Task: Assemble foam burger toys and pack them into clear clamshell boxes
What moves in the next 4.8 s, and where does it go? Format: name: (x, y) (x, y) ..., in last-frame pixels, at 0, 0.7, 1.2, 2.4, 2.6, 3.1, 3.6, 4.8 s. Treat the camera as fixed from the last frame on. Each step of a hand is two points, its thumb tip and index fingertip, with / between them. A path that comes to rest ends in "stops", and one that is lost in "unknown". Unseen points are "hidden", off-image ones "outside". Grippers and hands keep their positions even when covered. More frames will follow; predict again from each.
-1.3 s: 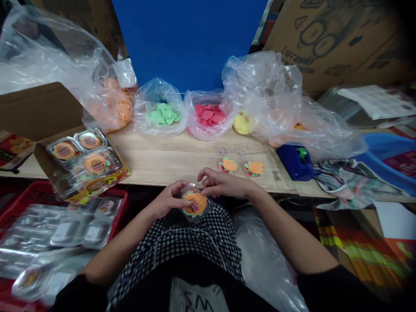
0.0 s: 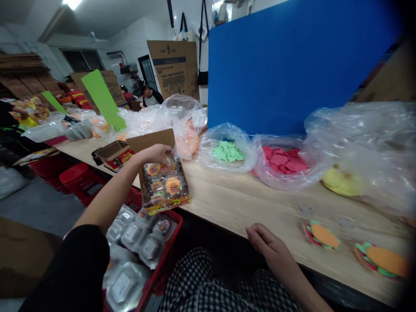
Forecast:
foam burger in clear clamshell: (322, 235) (322, 235) (322, 235) (320, 237) (319, 236) (317, 236) (315, 227) (303, 223)
left hand: (168, 166)/(173, 158) (179, 166)/(179, 163) (308, 192)/(300, 194) (341, 236)/(345, 223) (338, 240)/(336, 217) (341, 246)/(326, 225) (335, 232)/(318, 213) (329, 234)/(303, 208)
right hand: (248, 230)/(253, 244) (278, 243)/(279, 254) (358, 259)/(345, 259) (348, 247)/(353, 249) (348, 247)/(353, 249) (357, 250)/(351, 249) (375, 250)/(362, 245) (368, 257)/(351, 250)

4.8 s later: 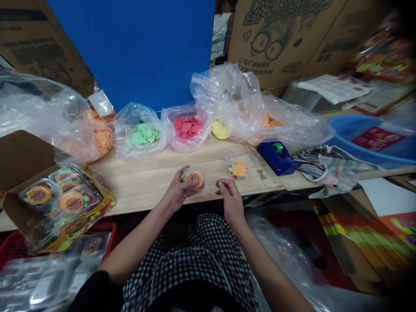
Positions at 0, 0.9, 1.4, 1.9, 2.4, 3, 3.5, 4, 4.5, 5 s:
foam burger in clear clamshell: (194, 179) (191, 258) (197, 271) (196, 254) (200, 271) (203, 277) (205, 279) (208, 277) (200, 255) (203, 269)
left hand: (199, 182)/(190, 169) (195, 275)/(197, 243) (204, 286)/(204, 250) (197, 273)/(199, 248) (202, 265)/(201, 261) (205, 270)/(203, 271) (205, 268)/(205, 268) (205, 259)/(204, 258) (200, 265)/(201, 245) (201, 256)/(203, 256)
right hand: (219, 185)/(215, 184) (203, 255)/(211, 264) (196, 264)/(206, 270) (206, 254)/(212, 259) (206, 266)/(214, 273) (209, 273)/(219, 286) (212, 274)/(221, 285) (219, 271)/(227, 281) (213, 256)/(215, 261) (211, 266)/(217, 275)

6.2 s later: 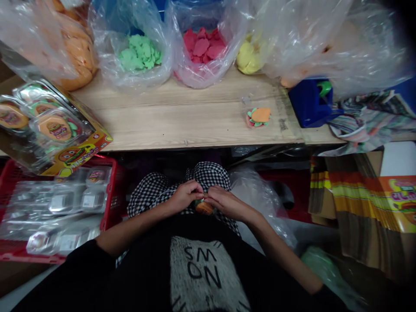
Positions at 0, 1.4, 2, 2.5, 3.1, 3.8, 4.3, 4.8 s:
foam burger in clear clamshell: (204, 206) (204, 175) (205, 171) (205, 181) (197, 195) (191, 202) (189, 204) (193, 198)
left hand: (203, 195)/(202, 196) (205, 171)/(203, 161) (206, 163)/(210, 166) (205, 186)/(200, 173) (200, 204)/(196, 189) (197, 195)/(200, 194) (193, 198)/(196, 199) (190, 199)/(193, 189)
right hand: (205, 200)/(208, 203) (215, 165)/(220, 175) (216, 159)/(224, 168) (212, 173)/(216, 178) (207, 188)/(211, 192) (197, 197)/(203, 199) (195, 200)/(200, 205) (200, 188)/(203, 195)

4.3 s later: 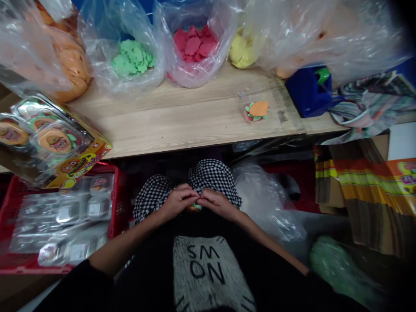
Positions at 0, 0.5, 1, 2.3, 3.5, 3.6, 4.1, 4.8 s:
foam burger in clear clamshell: (194, 205) (197, 199) (193, 180) (205, 203) (197, 203) (198, 203) (195, 198) (183, 192)
left hand: (197, 199)/(200, 199) (194, 201)/(197, 190) (189, 177)/(192, 174) (202, 191)/(202, 189) (191, 191)/(191, 194) (191, 190)/(190, 194) (199, 202)/(197, 185) (184, 187)/(182, 183)
right hand: (199, 201)/(205, 205) (204, 189)/(208, 195) (214, 167)/(211, 181) (202, 195)/(210, 196) (203, 192)/(208, 197) (203, 191)/(208, 197) (196, 186)/(200, 191) (192, 187)/(198, 193)

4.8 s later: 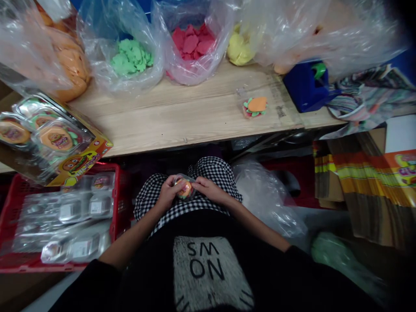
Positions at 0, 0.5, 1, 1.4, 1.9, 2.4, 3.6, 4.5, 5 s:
foam burger in clear clamshell: (184, 188) (185, 176) (191, 193) (188, 194) (180, 201) (176, 201) (174, 191) (174, 151) (175, 130)
left hand: (185, 183)/(183, 180) (182, 169)/(181, 170) (192, 179)/(190, 181) (184, 182)/(187, 183) (175, 191)/(177, 193) (176, 198)/(183, 196) (173, 200)/(175, 187) (173, 147)/(175, 145) (173, 127)/(175, 124)
right hand: (193, 183)/(198, 189) (192, 168)/(195, 175) (192, 180)/(198, 184) (192, 181)/(198, 188) (187, 195)/(194, 198) (182, 198)/(189, 200) (191, 171)/(189, 172) (336, 70)/(337, 79) (329, 96)/(325, 106)

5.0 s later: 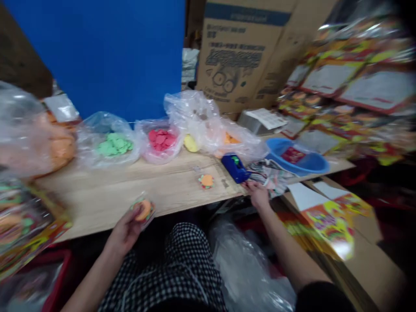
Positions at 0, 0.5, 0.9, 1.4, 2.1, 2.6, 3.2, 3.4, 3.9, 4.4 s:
foam burger in clear clamshell: (144, 211) (138, 209) (125, 213) (96, 229) outside outside stops
foam burger in clear clamshell: (207, 181) (207, 181) (207, 181) (207, 181) (207, 181) (207, 181) (206, 181) (191, 185) (166, 194) (169, 195)
left hand: (141, 209)/(144, 205) (137, 207)/(139, 203) (119, 214)/(123, 210) (84, 233)/(88, 227) outside outside (143, 197)/(143, 192) (153, 189)/(151, 183) (155, 188)/(157, 181) (166, 193)/(167, 181)
right hand: (247, 181)/(250, 186) (153, 206)/(157, 212) (142, 208)/(148, 207) (105, 227)/(113, 231) (98, 246)/(106, 251) (174, 203)/(188, 188) (198, 191)/(216, 176) (186, 196)/(202, 178) (165, 208)/(176, 183) (164, 206)/(178, 181)

